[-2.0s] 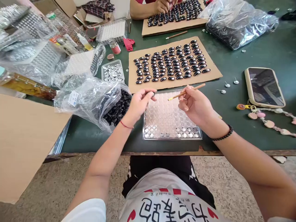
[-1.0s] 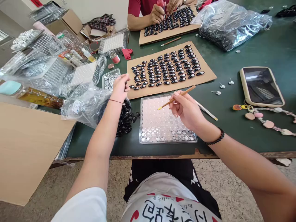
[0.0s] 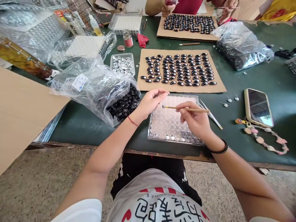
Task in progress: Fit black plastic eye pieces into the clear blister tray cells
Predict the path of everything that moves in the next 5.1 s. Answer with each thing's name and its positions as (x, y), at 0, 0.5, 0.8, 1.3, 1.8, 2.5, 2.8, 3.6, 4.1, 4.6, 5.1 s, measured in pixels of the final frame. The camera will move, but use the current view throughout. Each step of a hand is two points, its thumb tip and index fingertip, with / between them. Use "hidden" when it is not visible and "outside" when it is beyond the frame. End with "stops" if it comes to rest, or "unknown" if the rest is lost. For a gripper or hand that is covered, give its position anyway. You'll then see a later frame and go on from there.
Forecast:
wooden pick-up stick with yellow tip: (186, 109) (210, 96) (208, 97) (192, 107) (205, 101) (204, 104) (204, 104) (200, 106) (194, 107) (192, 108) (192, 108)
black oval eye piece: (156, 96) (155, 95) (155, 96) (155, 97) (155, 98) (161, 101) (163, 102) (168, 106) stops
small silver disc: (163, 107) (183, 93) (179, 96) (179, 96) (179, 97) (178, 99) (178, 99) (176, 104) (171, 106) stops
left hand: (167, 94)/(168, 93) (166, 90)/(167, 90) (156, 82)/(163, 87) (171, 102)/(169, 105) (159, 91)/(163, 96) (173, 99)/(171, 106) (170, 97)/(166, 106) (175, 112)/(172, 107) (174, 110)/(174, 105) stops
right hand: (181, 110)/(177, 109) (210, 94)/(203, 95) (208, 95)/(201, 97) (186, 108)/(182, 107) (197, 100)/(193, 101) (196, 103)/(192, 103) (196, 104)/(192, 103) (194, 106)/(189, 106) (189, 107)/(185, 108) (188, 108)/(183, 109) (187, 108)/(183, 109)

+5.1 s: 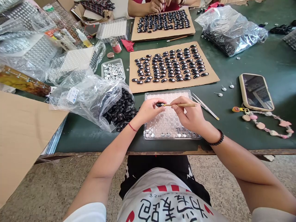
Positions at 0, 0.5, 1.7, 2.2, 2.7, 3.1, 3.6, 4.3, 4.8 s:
wooden pick-up stick with yellow tip: (179, 105) (186, 100) (192, 92) (176, 110) (177, 114) (190, 98) (198, 97) (190, 102) (198, 100)
black oval eye piece: (160, 105) (160, 103) (135, 78) stops
small silver disc: hidden hidden hidden hidden (180, 129) (169, 106) (171, 102) (171, 115) (171, 115)
small silver disc: hidden hidden hidden hidden hidden hidden hidden (164, 106) (165, 97)
left hand: (165, 108)/(167, 104) (165, 101)/(167, 102) (131, 67)/(131, 67) (134, 95)/(133, 94) (152, 105)/(149, 96) (163, 104)/(165, 102) (174, 110)/(171, 101) (165, 102)/(162, 109) (156, 97)/(158, 101)
right hand: (175, 106)/(171, 107) (181, 99)/(178, 102) (195, 86)/(190, 93) (172, 110)/(173, 115) (172, 117)/(177, 121) (185, 98)/(182, 103) (191, 95)/(186, 99) (184, 101)/(180, 104) (194, 97)/(189, 100)

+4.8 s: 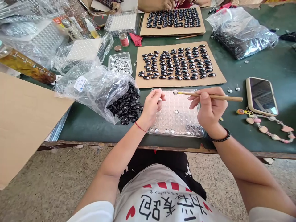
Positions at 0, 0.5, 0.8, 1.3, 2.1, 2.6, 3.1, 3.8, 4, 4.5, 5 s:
wooden pick-up stick with yellow tip: (209, 96) (204, 92) (209, 91) (198, 103) (209, 103) (206, 103) (203, 108) (210, 106) (208, 104) (203, 106) (197, 108)
black oval eye piece: hidden hidden hidden (168, 101) (162, 96) (159, 93) (165, 91) (172, 105) stops
small silver disc: (175, 92) (176, 98) (175, 99) (172, 101) (179, 100) (175, 102) (173, 104) (178, 101) (178, 102) (176, 104) (176, 104)
left hand: (164, 91)/(166, 96) (176, 97)/(176, 95) (173, 99)/(172, 95) (177, 104)/(176, 99) (130, 59)/(128, 56) (161, 98)/(158, 93) (166, 92)/(166, 93) (179, 110)/(177, 105) (178, 110)/(177, 104) (179, 110)/(179, 103) (178, 105)/(179, 102)
right hand: (205, 93)/(199, 96) (204, 87)/(199, 95) (208, 86)/(200, 94) (190, 102)/(185, 104) (199, 102)/(193, 105) (195, 101)/(190, 104) (192, 106)/(187, 109) (199, 103)/(191, 107) (198, 102)/(191, 106) (190, 104)/(188, 109) (186, 106)/(186, 110)

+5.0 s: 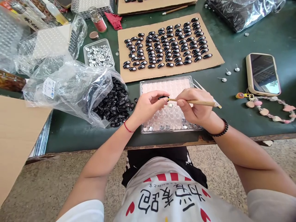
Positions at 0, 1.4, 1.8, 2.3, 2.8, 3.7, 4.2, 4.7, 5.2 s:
wooden pick-up stick with yellow tip: (191, 102) (208, 77) (208, 75) (179, 86) (188, 88) (189, 84) (201, 81) (199, 85) (190, 93)
black oval eye piece: (163, 98) (120, 51) (123, 54) (125, 58) stops
small silver disc: (170, 105) (170, 105) (170, 105) (169, 103) (167, 102) (165, 100) (164, 93) stops
left hand: (169, 99)/(170, 96) (128, 54)/(123, 54) (128, 53)/(126, 55) (159, 87)/(160, 87) (163, 96)/(165, 92) (164, 101)/(167, 100) (168, 97)/(162, 99) (169, 98)/(161, 101) (169, 98)/(161, 101)
right hand: (178, 101)/(179, 105) (224, 55)/(198, 80) (218, 57)/(199, 78) (172, 93)/(178, 99) (180, 87)/(180, 95) (196, 73)/(181, 89) (202, 79)/(184, 88) (194, 84)/(182, 92) (181, 92)/(177, 96)

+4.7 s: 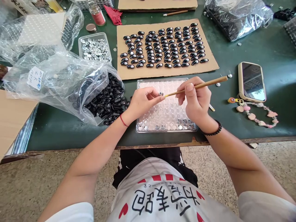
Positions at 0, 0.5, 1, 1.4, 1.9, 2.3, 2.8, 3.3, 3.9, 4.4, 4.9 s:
wooden pick-up stick with yellow tip: (196, 87) (187, 94) (201, 84) (205, 83) (206, 86) (205, 87) (198, 87) (200, 87) (203, 89) (199, 91) (202, 87)
black oval eye piece: hidden hidden hidden hidden hidden hidden hidden hidden hidden (126, 84) (151, 102)
small silver disc: (161, 94) (160, 94) (163, 92) (166, 91) (167, 94) (169, 96) (167, 96) (167, 97) (171, 99) (172, 99) (166, 97)
left hand: (166, 98)/(158, 100) (166, 98)/(157, 101) (161, 91)/(161, 89) (162, 93)/(159, 89) (93, 61)/(91, 60) (98, 62)/(97, 58) (134, 97)/(135, 92) (136, 95)/(134, 95) (136, 94)/(133, 95) (125, 74)/(135, 78) (158, 95)/(160, 100)
right hand: (191, 85)/(179, 92) (179, 92)/(174, 97) (202, 79)/(187, 87) (205, 79)/(188, 87) (203, 82)/(189, 90) (199, 84)/(186, 92) (192, 84)/(182, 93) (193, 84)/(183, 93) (197, 86)/(185, 95) (193, 87)/(182, 96) (196, 85)/(184, 94)

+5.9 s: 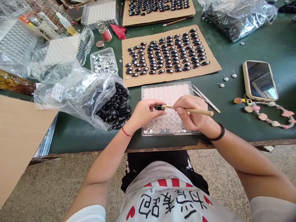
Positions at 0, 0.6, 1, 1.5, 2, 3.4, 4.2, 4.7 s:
wooden pick-up stick with yellow tip: (189, 110) (180, 113) (179, 84) (169, 94) (171, 92) (183, 84) (167, 120) (184, 96)
black oval eye piece: (160, 108) (159, 107) (163, 105) (160, 105) (162, 103) hidden (125, 61) (125, 61)
small silver disc: hidden hidden hidden hidden hidden hidden (167, 132) (158, 97)
left hand: (167, 113)/(166, 106) (166, 109)/(166, 106) (168, 108)/(166, 103) (166, 108)/(160, 103) (162, 103)/(161, 102) unknown
right hand: (177, 110)/(175, 113) (171, 113)/(170, 115) (173, 90)/(176, 98) (164, 105)/(164, 103) (165, 103)/(166, 103) (179, 90)/(174, 100) (162, 124)/(168, 128) (177, 97)/(173, 97)

